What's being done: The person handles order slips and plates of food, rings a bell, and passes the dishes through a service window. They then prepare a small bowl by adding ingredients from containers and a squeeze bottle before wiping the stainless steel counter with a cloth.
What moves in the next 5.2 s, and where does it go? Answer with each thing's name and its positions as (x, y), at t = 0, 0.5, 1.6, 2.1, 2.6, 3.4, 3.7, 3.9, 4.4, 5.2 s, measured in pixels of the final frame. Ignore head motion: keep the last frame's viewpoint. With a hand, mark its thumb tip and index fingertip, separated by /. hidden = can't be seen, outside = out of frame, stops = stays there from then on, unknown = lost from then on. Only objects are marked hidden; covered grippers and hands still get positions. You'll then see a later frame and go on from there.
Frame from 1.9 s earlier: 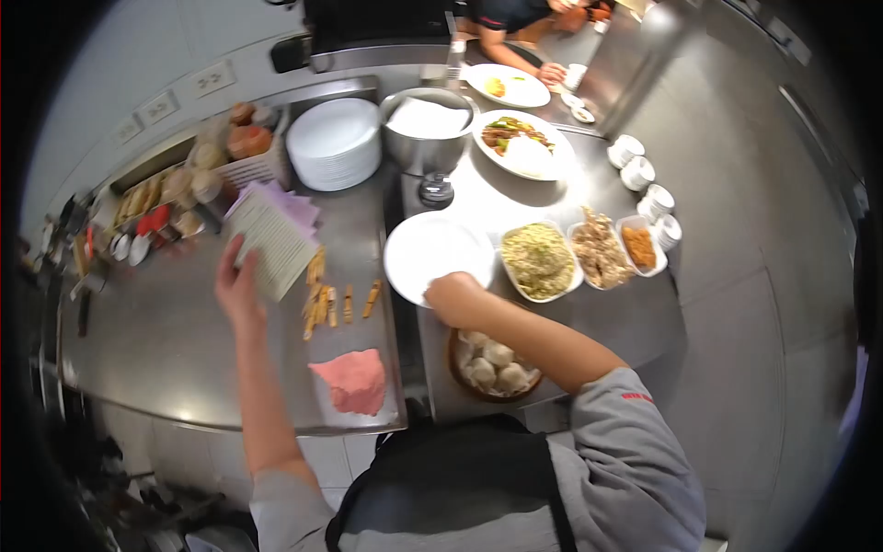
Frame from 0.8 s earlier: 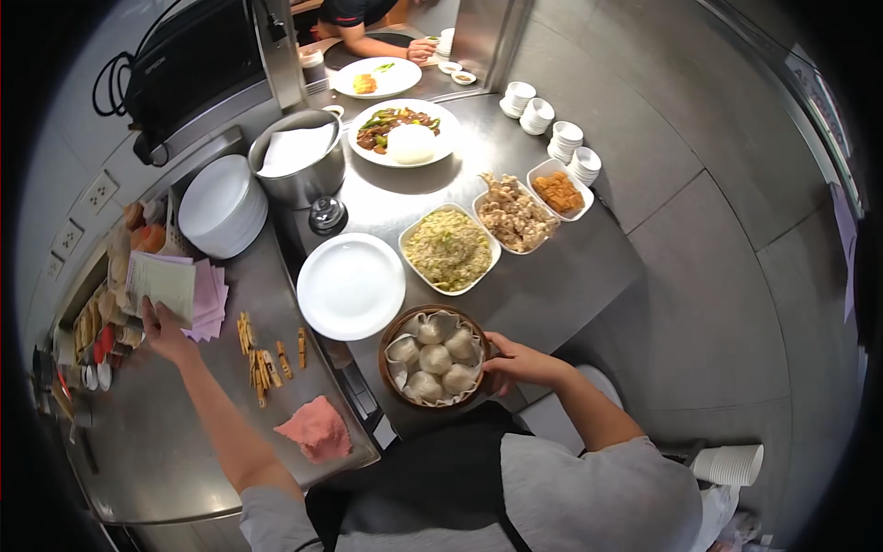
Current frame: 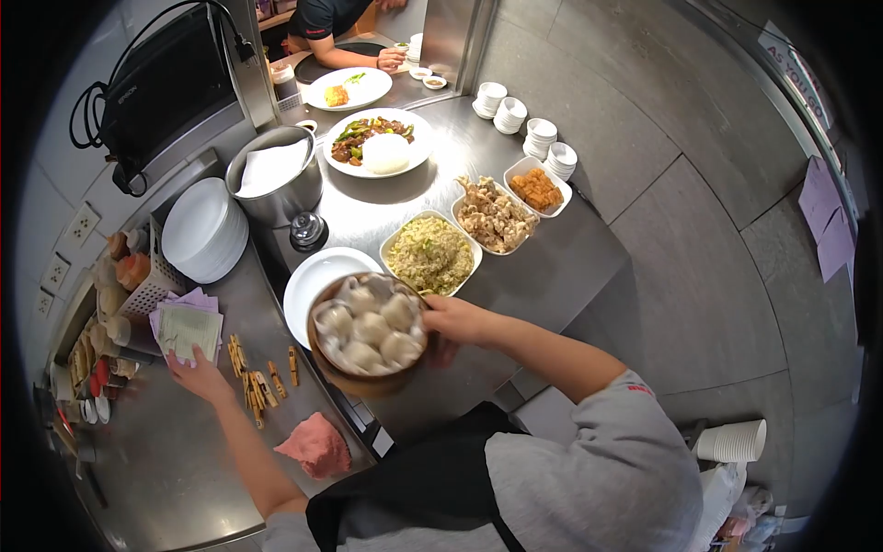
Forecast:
round white plate: (331, 297) (336, 305) (347, 322) (325, 326) (326, 280) (417, 139) (410, 88) (409, 75) (378, 56) (355, 42)
bamboo steamer of dumplings: (368, 330) (338, 291) (329, 325) (308, 339) (311, 297) (420, 127) (412, 78) (404, 64) (375, 44) (354, 33)
white dish of pale fried pieces: (494, 215) (494, 215) (465, 200) (421, 98) (394, 63) (373, 50) stops
white dish of fried rice: (430, 255) (430, 255) (430, 255) (430, 255) (430, 255) (430, 255) (430, 255) (430, 255) (430, 250) (361, 82)
left hand: (192, 345)/(169, 348) (297, 354)/(283, 337) (314, 364)/(307, 357) (297, 377)/(280, 367) (282, 330)/(271, 318) (378, 178)/(360, 176) (382, 307)/(368, 300) (426, 308)/(403, 301) (434, 295)/(409, 274) (358, 105)/(359, 106)
right hand: (422, 323)/(413, 319) (454, 297)/(451, 295) (500, 208)/(487, 205) (457, 100)/(442, 103) (419, 61)/(408, 65) (465, 111)/(451, 115) (452, 79)/(438, 79) (442, 70)/(429, 69) (415, 50)/(404, 55) (551, 214)/(547, 211)

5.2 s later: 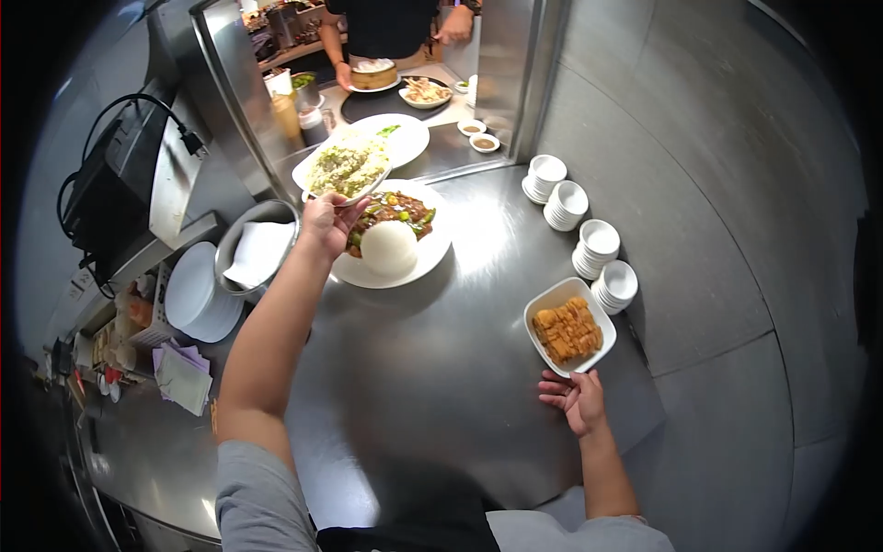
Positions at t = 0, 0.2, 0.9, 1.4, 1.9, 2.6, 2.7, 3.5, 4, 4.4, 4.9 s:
white dish of fried rice: (345, 167) (331, 158) (312, 161) (311, 161) (270, 130) hidden hidden hidden hidden hidden hidden
white dish of orange fried food: (568, 328) (557, 321) (447, 137) (436, 130) (435, 108) hidden hidden hidden hidden hidden hidden
pink cloth: (257, 516) (257, 516) (257, 516) (257, 516) (257, 516) (257, 512) (228, 516) (196, 503) (131, 416) (121, 491) (220, 542)
left hand: (342, 198)/(349, 194) (328, 191)/(335, 185) (316, 187)/(311, 184) (316, 183)/(321, 176) (358, 238)/(366, 225) (247, 519)/(238, 518) (222, 533)/(214, 532) (127, 535)/(118, 528) (110, 515)/(105, 510) (80, 467)/(76, 461) (97, 402)/(95, 396)
right hand: (571, 374)/(572, 363) (564, 364)/(567, 347) (465, 162)/(456, 164) (454, 151)/(447, 150) (445, 119)/(438, 118) (267, 316)/(262, 304) (253, 443)/(237, 430) (187, 524)/(171, 506) (117, 426)/(109, 414) (118, 502)/(115, 499) (184, 528)/(189, 523)

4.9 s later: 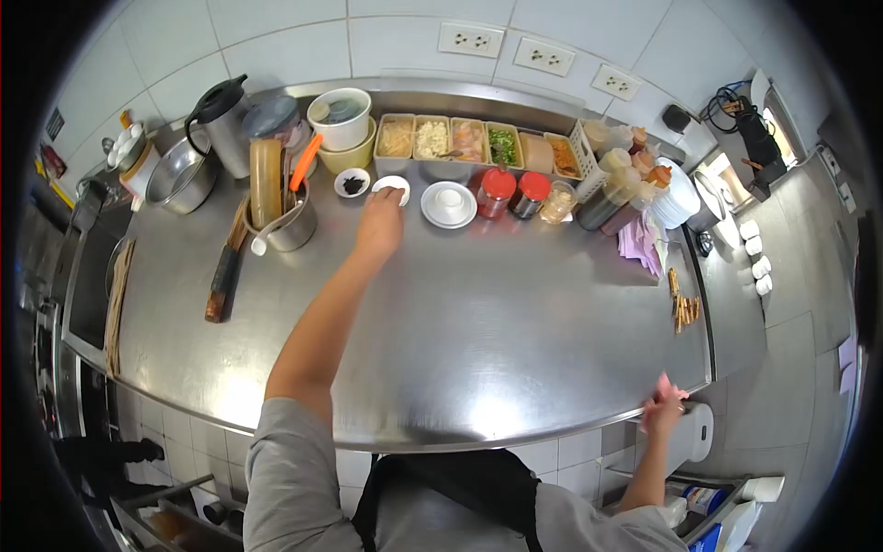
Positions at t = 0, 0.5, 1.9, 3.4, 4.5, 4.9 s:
pink cloth: (664, 402) (591, 349) stops
small white sauce bowl: (392, 189) (389, 193) (499, 182) (596, 306) (604, 302) (600, 296)
squeeze bottle of dark sauce: (607, 200) (607, 200) (607, 200) (648, 313) (642, 354) (641, 351)
left hand: (402, 209)/(403, 199) (397, 197)/(393, 200) (515, 197)/(490, 160) (627, 322)/(609, 292) (620, 318)/(611, 283) (619, 313)/(602, 277)
right hand: (673, 386)/(665, 381) (584, 239)/(582, 228) (539, 172)/(535, 165) (668, 303)/(675, 267) (641, 324)/(628, 320) (639, 325)/(627, 314)

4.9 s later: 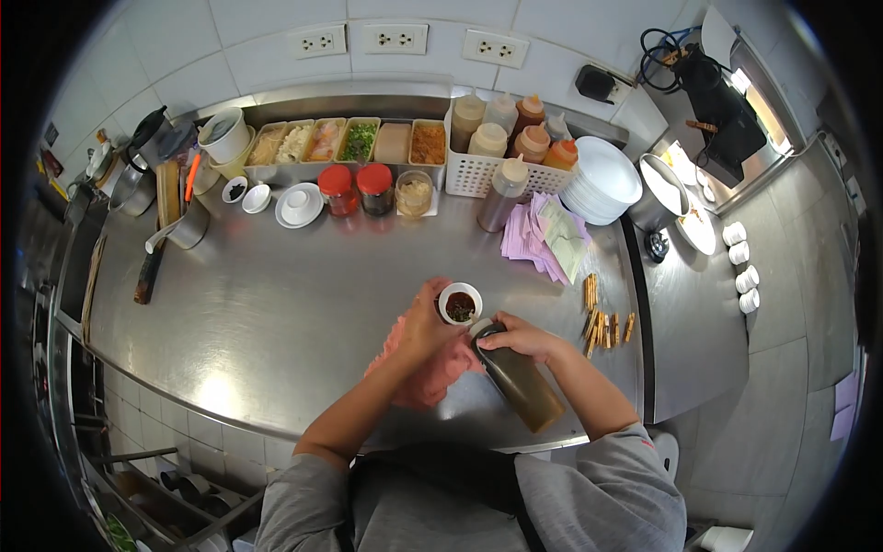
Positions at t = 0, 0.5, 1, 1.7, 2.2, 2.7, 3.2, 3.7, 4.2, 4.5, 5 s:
small white sauce bowl: (459, 304) (402, 255) (340, 366) (344, 399) (341, 401) (367, 344) (402, 312) (420, 306) (515, 351) (532, 411) (652, 449)
squeeze bottle of dark sauce: (517, 377) (468, 224) (464, 193) stops
squeeze bottle of orange sauce: (487, 145) (487, 145) (485, 139) (660, 233) (592, 326) (514, 311) (498, 303) (504, 304) (560, 102) (476, 121) (492, 144)
left hand: (465, 326)/(442, 281) (417, 282)/(385, 230) (404, 351)/(377, 321) (407, 386)/(378, 339) (395, 398)/(359, 345) (411, 339)/(381, 294) (434, 322)/(412, 270) (445, 320)/(422, 268) (480, 358)/(433, 315) (501, 417)/(444, 391) (574, 447)/(544, 425)
right hand: (480, 345)/(481, 329) (464, 227)/(478, 179) (469, 147)/(500, 112) (733, 232)/(738, 209) (634, 319)/(645, 308) (489, 321)/(531, 292) (498, 309)/(486, 283) (508, 314)/(505, 284) (538, 126)/(563, 78) (474, 141)/(487, 97) (604, 252)/(600, 252)

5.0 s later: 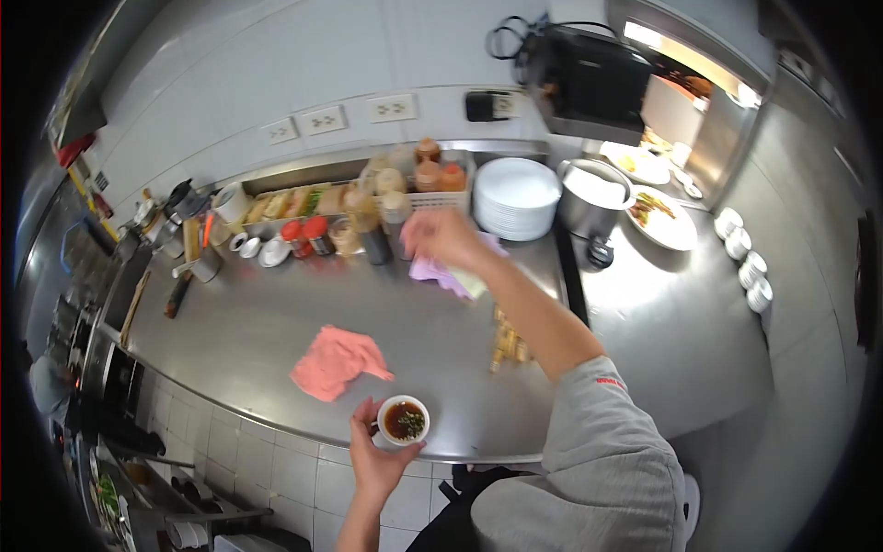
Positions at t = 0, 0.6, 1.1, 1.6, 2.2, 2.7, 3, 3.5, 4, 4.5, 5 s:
small white sauce bowl: (403, 421) (699, 412) (742, 263) (695, 194) (696, 188) (721, 216) hidden hidden hidden hidden hidden
left hand: (422, 444)/(369, 402) (646, 433)/(633, 383) (681, 359)/(670, 328) (682, 350)/(671, 326) (681, 348)/(670, 325) (648, 398)/(645, 394) (515, 483)/(513, 485) (421, 450)/(423, 443) (414, 447)/(423, 433) (406, 455)/(410, 447) (413, 446)/(414, 439)
right hand: (411, 239)/(407, 240) (653, 396)/(647, 397) (726, 265)/(724, 268) (692, 202)/(690, 203) (694, 193)/(693, 193) (596, 306)/(593, 302) (514, 413)/(518, 413) (463, 418)/(478, 418) stops

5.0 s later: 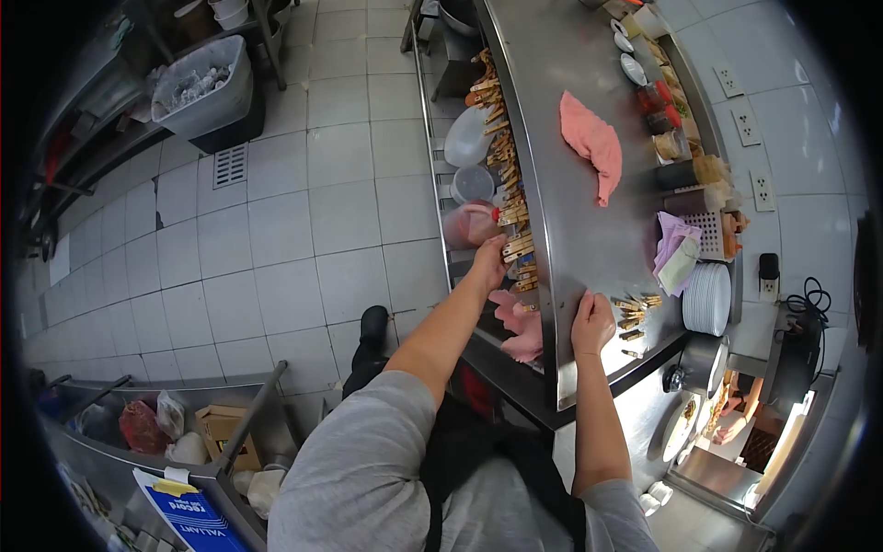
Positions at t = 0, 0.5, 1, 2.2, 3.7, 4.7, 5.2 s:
wooden clothespin: (516, 246) (510, 268) (476, 269) hidden hidden hidden hidden
left hand: (502, 232)/(509, 232) (504, 260)/(516, 266) (463, 274)/(454, 258) (607, 455)/(613, 442) (614, 459)/(616, 443) (147, 462)/(137, 449) (100, 460)/(100, 462)
right hand: (589, 292)/(590, 308) (588, 295)/(586, 302) (602, 366)/(599, 366) (673, 440)/(676, 438) (700, 425)/(705, 421) (196, 362)/(186, 357) (65, 341)/(63, 341)

